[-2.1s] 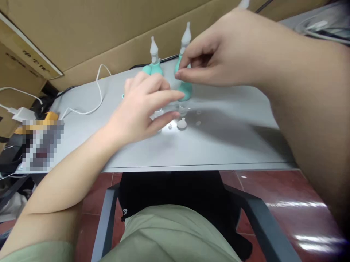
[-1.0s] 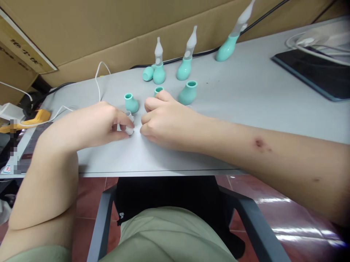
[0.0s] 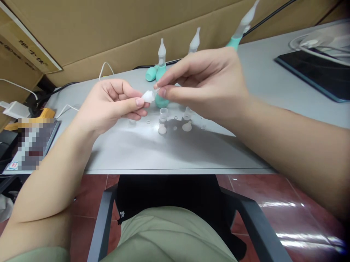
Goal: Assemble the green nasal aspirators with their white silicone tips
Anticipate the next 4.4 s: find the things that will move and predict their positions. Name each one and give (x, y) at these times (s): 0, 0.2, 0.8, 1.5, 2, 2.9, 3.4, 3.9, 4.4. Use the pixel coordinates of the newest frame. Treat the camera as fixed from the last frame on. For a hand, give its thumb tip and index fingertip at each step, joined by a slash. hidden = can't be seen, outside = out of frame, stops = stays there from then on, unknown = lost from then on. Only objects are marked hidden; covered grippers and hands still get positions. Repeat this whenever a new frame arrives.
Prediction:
white silicone tip: (148, 96) (149, 95) (151, 95) (153, 110) (153, 110) (151, 96) (151, 95) (152, 100) (152, 101)
left hand: (147, 109)/(135, 102) (147, 107)/(135, 101) (150, 99)/(138, 100) (163, 118)/(140, 111) (157, 114)/(143, 111) (154, 105)/(139, 102) (153, 103)/(138, 100) (158, 107)/(140, 106) (156, 108)/(139, 105)
right hand: (155, 91)/(160, 90) (153, 95)/(158, 94) (153, 99)/(158, 98) (150, 118)/(146, 110) (151, 116)/(147, 109) (144, 97)/(158, 98) (155, 89)/(159, 98) (144, 103)/(162, 98) (148, 111)/(164, 98)

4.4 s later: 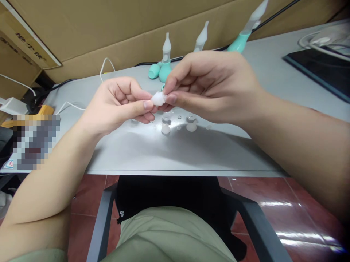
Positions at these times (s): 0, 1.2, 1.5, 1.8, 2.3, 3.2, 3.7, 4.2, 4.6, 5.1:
white silicone tip: (159, 98) (159, 104) (159, 108) (159, 112) (159, 113) (155, 94) (156, 103) (158, 115) (154, 111) (132, 122)
left hand: (162, 106)/(143, 103) (161, 110)/(145, 108) (165, 112)/(145, 112) (166, 117)/(147, 115) (165, 121)/(146, 115) (161, 103)/(140, 102) (164, 111)/(142, 108) (162, 121)/(142, 117) (159, 117)/(139, 112) (133, 126)/(130, 126)
right hand: (156, 109)/(172, 96) (159, 110)/(172, 102) (155, 113)/(161, 101) (159, 116)/(153, 113) (153, 116)/(152, 113) (157, 90)/(161, 98) (156, 106)/(166, 101) (156, 118)/(153, 116) (154, 117)/(156, 114) (152, 112)/(157, 122)

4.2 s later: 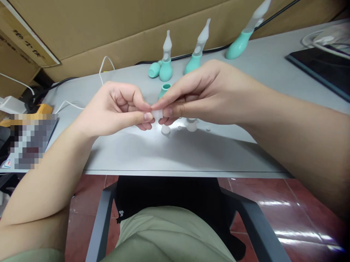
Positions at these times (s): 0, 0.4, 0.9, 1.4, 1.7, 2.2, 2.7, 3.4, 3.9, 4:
white silicone tip: (157, 114) (154, 111) (132, 122) (131, 132) stops
clear plastic aspirator chamber: (134, 119) (134, 119) (134, 119) (134, 119) (133, 115) (137, 103) (147, 97) (149, 99) stops
small clear valve disc: (151, 122) (151, 122) (151, 122) (149, 114) (148, 110) (146, 104) hidden hidden hidden hidden
left hand: (162, 121)/(141, 117) (159, 116)/(138, 111) (132, 125)/(129, 126) (131, 129)/(135, 123) (127, 119)/(134, 114) (145, 110)/(137, 103) (156, 102)/(144, 98) (156, 102)/(146, 99) (155, 102)/(148, 98) (153, 104)/(147, 98)
right hand: (156, 118)/(153, 116) (154, 117)/(156, 113) (152, 111)/(157, 122) (158, 116)/(161, 123) (163, 116)/(164, 125) (151, 101)/(147, 107) (152, 92)/(151, 100) (153, 98)/(156, 99) stops

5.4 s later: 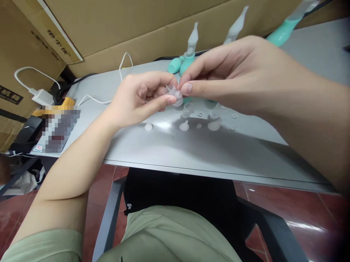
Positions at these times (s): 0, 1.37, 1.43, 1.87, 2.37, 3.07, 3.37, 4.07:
clear plastic aspirator chamber: (175, 95) (168, 90) (168, 90) (170, 84) (174, 82) (180, 78) (179, 79) (176, 92)
left hand: (184, 96)/(175, 95) (191, 90)/(174, 87) (191, 87)/(173, 88) (182, 88)/(168, 67) (161, 99)/(160, 91) (183, 102)/(172, 99) (191, 99)/(177, 100) (175, 104)/(166, 109)
right hand: (176, 92)/(178, 94) (160, 101)/(180, 90) (159, 101)/(179, 90) (166, 92)/(171, 80) unknown

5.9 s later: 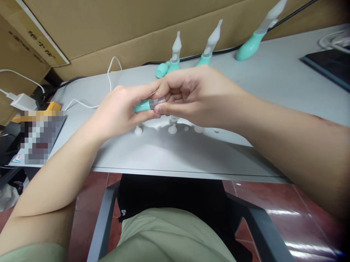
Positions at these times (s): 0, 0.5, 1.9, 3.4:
white silicone tip: (138, 130) (138, 130) (157, 91) (158, 103)
clear plastic aspirator chamber: (157, 103) (141, 81) (151, 96) (152, 106)
green aspirator bulb: (142, 107) (136, 102) (137, 116) hidden
left hand: (166, 115)/(161, 106) (149, 82)/(146, 90) (154, 99)/(148, 113) (154, 111)/(146, 118)
right hand: (154, 111)/(160, 107) (143, 126)/(143, 127) (160, 87)/(165, 90) (160, 102)/(165, 109)

